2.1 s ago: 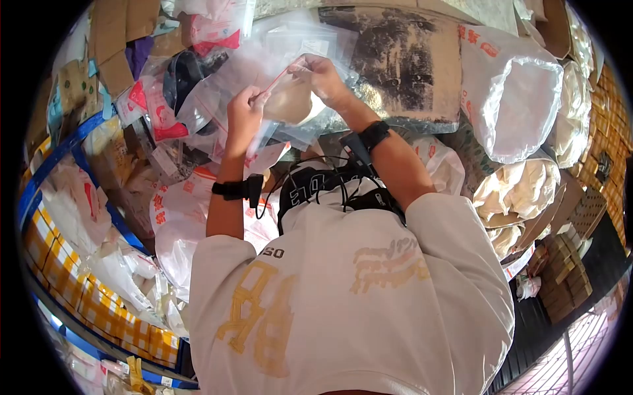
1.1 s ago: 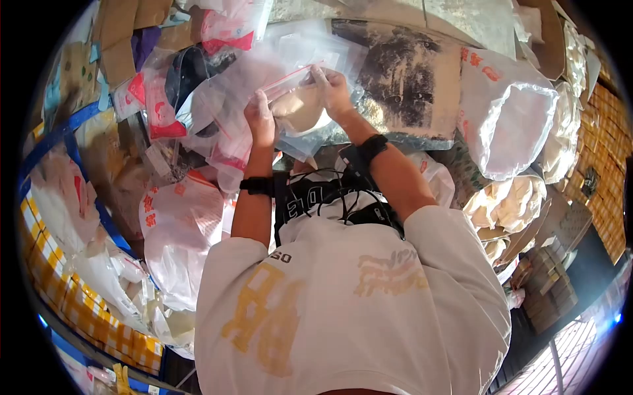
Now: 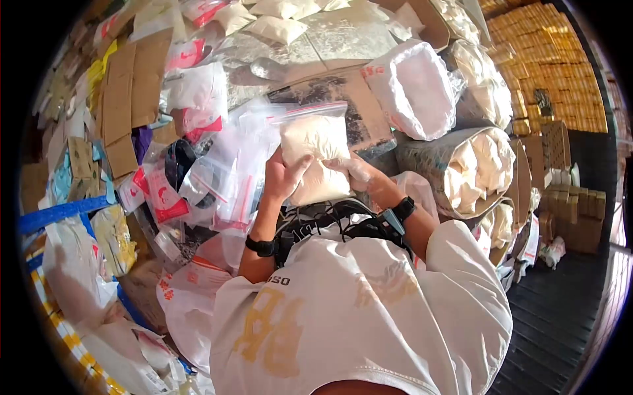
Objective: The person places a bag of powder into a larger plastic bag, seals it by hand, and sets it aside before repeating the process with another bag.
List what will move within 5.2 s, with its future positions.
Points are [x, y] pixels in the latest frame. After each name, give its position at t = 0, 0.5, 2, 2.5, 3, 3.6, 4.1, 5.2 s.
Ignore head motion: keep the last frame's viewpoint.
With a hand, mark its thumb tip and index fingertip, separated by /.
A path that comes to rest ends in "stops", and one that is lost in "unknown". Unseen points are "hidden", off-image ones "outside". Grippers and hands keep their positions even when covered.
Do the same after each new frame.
zip bag with powder packet inside: [315, 155] [398, 153] hidden hidden hidden hidden hidden hidden
clear plastic zip bag: hidden hidden hidden hidden [219, 178] [218, 152] [242, 145] [251, 144]
left hand: [308, 154]/[303, 141] [381, 118]/[378, 120] [349, 159]/[341, 159] [308, 177]/[302, 177] [226, 192]/[216, 203] [252, 156]/[247, 154] [260, 157]/[258, 154] [227, 174]/[224, 172]
right hand: [327, 163]/[316, 152] [403, 163]/[392, 150] [481, 67]/[476, 65] [479, 118]/[468, 112] [388, 175]/[377, 172] [258, 148]/[257, 142] [262, 127]/[261, 137] [268, 145]/[268, 148]

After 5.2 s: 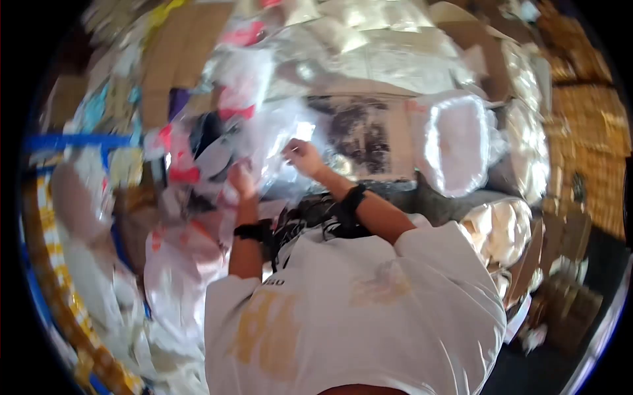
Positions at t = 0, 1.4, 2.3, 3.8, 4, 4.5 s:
left hand: [243, 161]/[241, 159] [283, 172]/[286, 166] [285, 178]/[288, 173] [278, 182]/[279, 171] stops
right hand: [284, 152]/[284, 154] [286, 162]/[287, 164] [286, 166]/[289, 169] [278, 169]/[283, 170] stops

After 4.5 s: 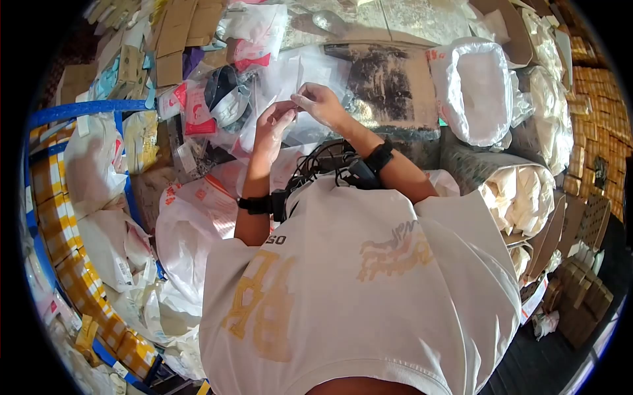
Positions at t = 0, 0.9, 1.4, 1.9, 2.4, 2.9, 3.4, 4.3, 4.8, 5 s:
clear plastic zip bag: [284, 83] [286, 84] [286, 83] [292, 82] [279, 90] [269, 94] [257, 108] [266, 93] [264, 101] [262, 89]
packet of beige powder: outside outside outside outside outside outside outside [356, 2] outside outside
left hand: [292, 112]/[295, 103] [292, 113]/[295, 103] [292, 114]/[293, 103] [293, 113]/[290, 114] [260, 115]/[258, 121] [253, 123]/[247, 126] [232, 131]/[230, 129] [249, 111]/[247, 111] [244, 115]/[248, 122] [240, 101]/[246, 109]
right hand: [293, 98]/[298, 102] [295, 98]/[299, 103] [294, 100]/[299, 102] [296, 108]/[300, 112] [299, 108]/[307, 112] [287, 122]/[297, 123] [343, 3]/outside [355, 14]/outside outside outside

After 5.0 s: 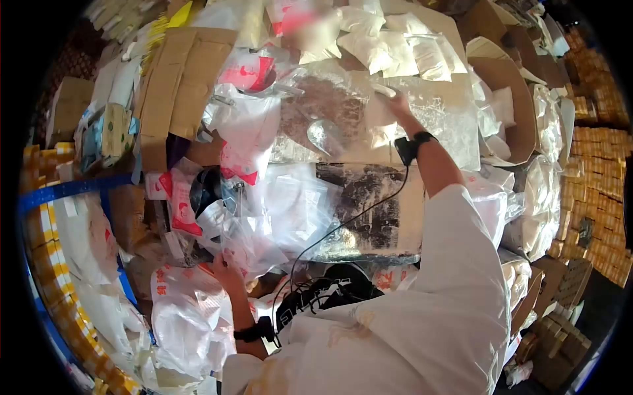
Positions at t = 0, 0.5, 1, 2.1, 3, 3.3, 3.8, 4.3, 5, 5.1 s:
clear plastic zip bag: [247, 234] [246, 232] [240, 238] [262, 231] [273, 223] [272, 231] [273, 234] [278, 231] [274, 236] [275, 237]
packet of beige powder: [380, 114] [315, 210] [252, 275] [268, 266] [274, 257] [272, 264] [274, 267] [281, 265] [267, 259] [270, 257]
left hand: [226, 250]/[232, 255] [228, 220]/[230, 210] [233, 235]/[243, 222] [249, 234]/[258, 228] [259, 242]/[270, 234] [260, 247]/[273, 242] [261, 255]/[271, 255] [262, 245]/[268, 247] [263, 246]/[272, 237] [257, 247]/[269, 240]
right hand: [378, 94]/[380, 88] [347, 150]/[321, 149] [243, 231]/[239, 237] [264, 230]/[258, 235] [291, 217]/[285, 218] [286, 227]/[283, 230] [289, 236]/[284, 236] [283, 242]/[278, 234] [274, 242]/[277, 237] [279, 238]/[283, 238]

